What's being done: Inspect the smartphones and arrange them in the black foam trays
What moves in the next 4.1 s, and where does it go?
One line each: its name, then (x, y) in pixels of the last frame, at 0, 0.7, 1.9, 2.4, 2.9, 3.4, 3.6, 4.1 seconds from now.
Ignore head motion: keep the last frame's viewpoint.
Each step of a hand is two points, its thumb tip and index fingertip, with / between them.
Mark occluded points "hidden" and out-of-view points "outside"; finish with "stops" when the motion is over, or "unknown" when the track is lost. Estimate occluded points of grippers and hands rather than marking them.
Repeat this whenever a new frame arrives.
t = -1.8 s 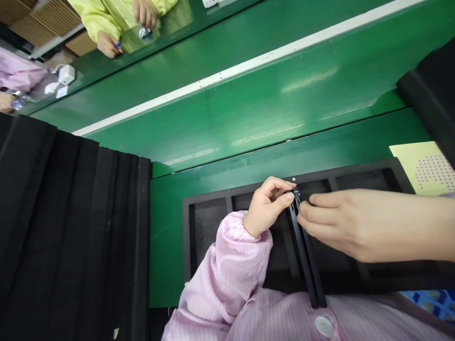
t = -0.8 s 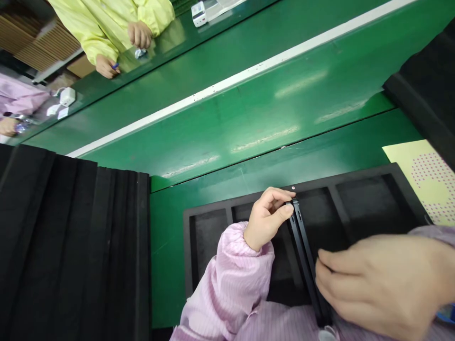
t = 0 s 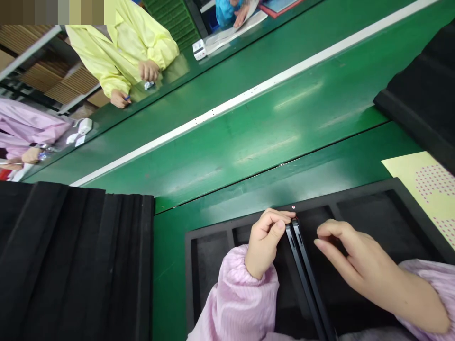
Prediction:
dark smartphone: (305, 281) (313, 314) (307, 293) (307, 296) (313, 306) (324, 304) (351, 333) outside
dark smartphone: (314, 279) (322, 313) (315, 291) (316, 294) (329, 301) (336, 303) outside outside
left hand: (284, 221)/(289, 227) (289, 223)/(289, 227) (288, 222)/(287, 229) (290, 223)/(288, 228) (293, 224)/(289, 229) (304, 228)/(295, 224) (307, 277)/(318, 249) outside/(365, 310)
right hand: (322, 238)/(321, 244) outside/(326, 328) (328, 249)/(301, 240) unknown

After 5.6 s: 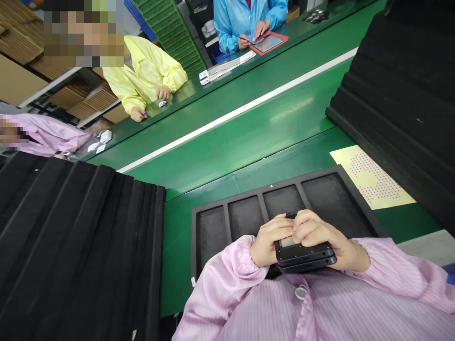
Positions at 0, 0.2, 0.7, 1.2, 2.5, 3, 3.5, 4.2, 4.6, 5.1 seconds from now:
dark smartphone: (303, 247) (302, 249) (305, 249) (309, 242) (280, 227) (280, 225) (279, 226) (288, 234) (285, 266) (263, 282)
dark smartphone: (306, 260) (304, 261) (309, 261) (306, 254) (285, 225) (285, 223) (285, 224) (297, 227) (306, 263) (283, 256)
left hand: (297, 244)/(298, 240) (295, 244)/(301, 235) (298, 245)/(300, 238) (288, 230)/(299, 229) (276, 202)/(272, 188) (278, 205)/(274, 187) (280, 214)/(273, 185) (293, 227)/(277, 204) (303, 270)/(302, 239) (280, 274)/(287, 250)
right hand: (313, 254)/(304, 250) (314, 258)/(307, 250) (316, 261)/(306, 250) (356, 261)/(321, 237) (277, 201)/(273, 189) (280, 205)/(273, 189) (282, 210)/(273, 187) (290, 202)/(288, 183) (288, 205)/(282, 190) unknown

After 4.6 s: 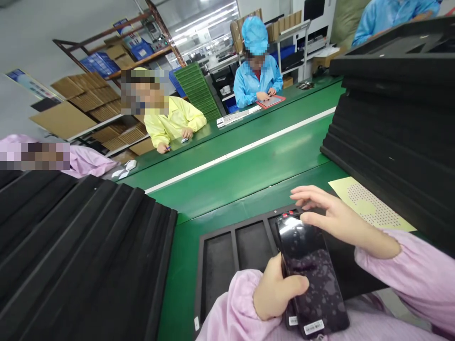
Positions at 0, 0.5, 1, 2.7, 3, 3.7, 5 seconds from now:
dark smartphone: (296, 279) (276, 290) (279, 268) (265, 246) (268, 260) (278, 268) (305, 237)
dark smartphone: (313, 273) (292, 265) (291, 255) hidden hidden hidden hidden
left hand: (311, 279)/(310, 256) (291, 279)/(296, 262) (270, 244)/(281, 230) (257, 233)/(262, 223) (266, 262)/(268, 243) (276, 277)/(278, 252) (281, 231)/(295, 230)

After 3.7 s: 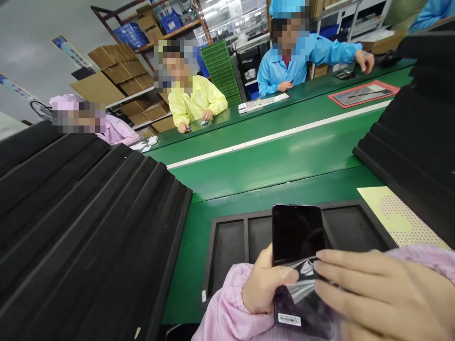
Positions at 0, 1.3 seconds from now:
dark smartphone: (302, 270) (332, 243)
left hand: (299, 278)/(300, 253) (305, 232)/(318, 233)
right hand: (334, 303)/(315, 292) (386, 272)/(356, 259)

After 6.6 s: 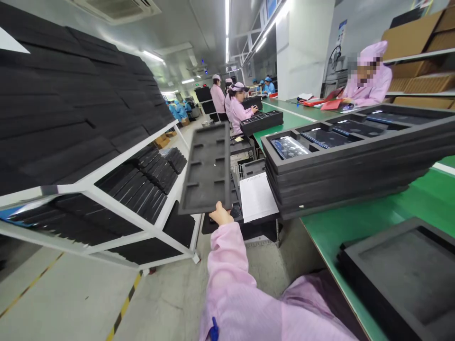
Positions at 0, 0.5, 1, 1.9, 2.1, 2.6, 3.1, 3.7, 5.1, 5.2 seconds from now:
empty black foam tray: (207, 169) (250, 196) hidden hidden hidden hidden hidden hidden hidden hidden
black foam tray with four slots: (412, 289) (412, 289) (412, 289) outside outside outside outside outside outside outside
left hand: (218, 193)/(221, 193) (265, 206)/(271, 211) outside outside unknown

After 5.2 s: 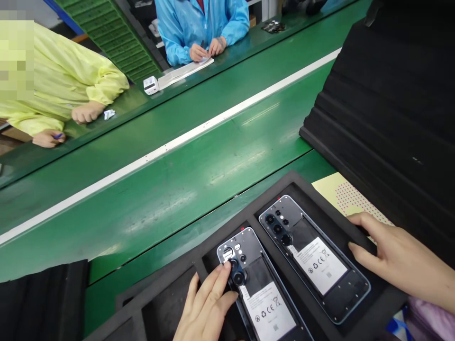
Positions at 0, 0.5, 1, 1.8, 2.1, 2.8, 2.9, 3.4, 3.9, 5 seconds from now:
black foam tray with four slots: (243, 298) (246, 336) outside stops
light blue smartphone: (263, 296) (269, 311) (272, 296) hidden outside (267, 333) (267, 328) outside outside outside
light blue smartphone: (314, 260) (314, 260) (346, 291) hidden outside outside (274, 337) outside outside outside
right hand: (351, 240)/(346, 231) (338, 235)/(324, 218) (329, 247)/(335, 242) unknown

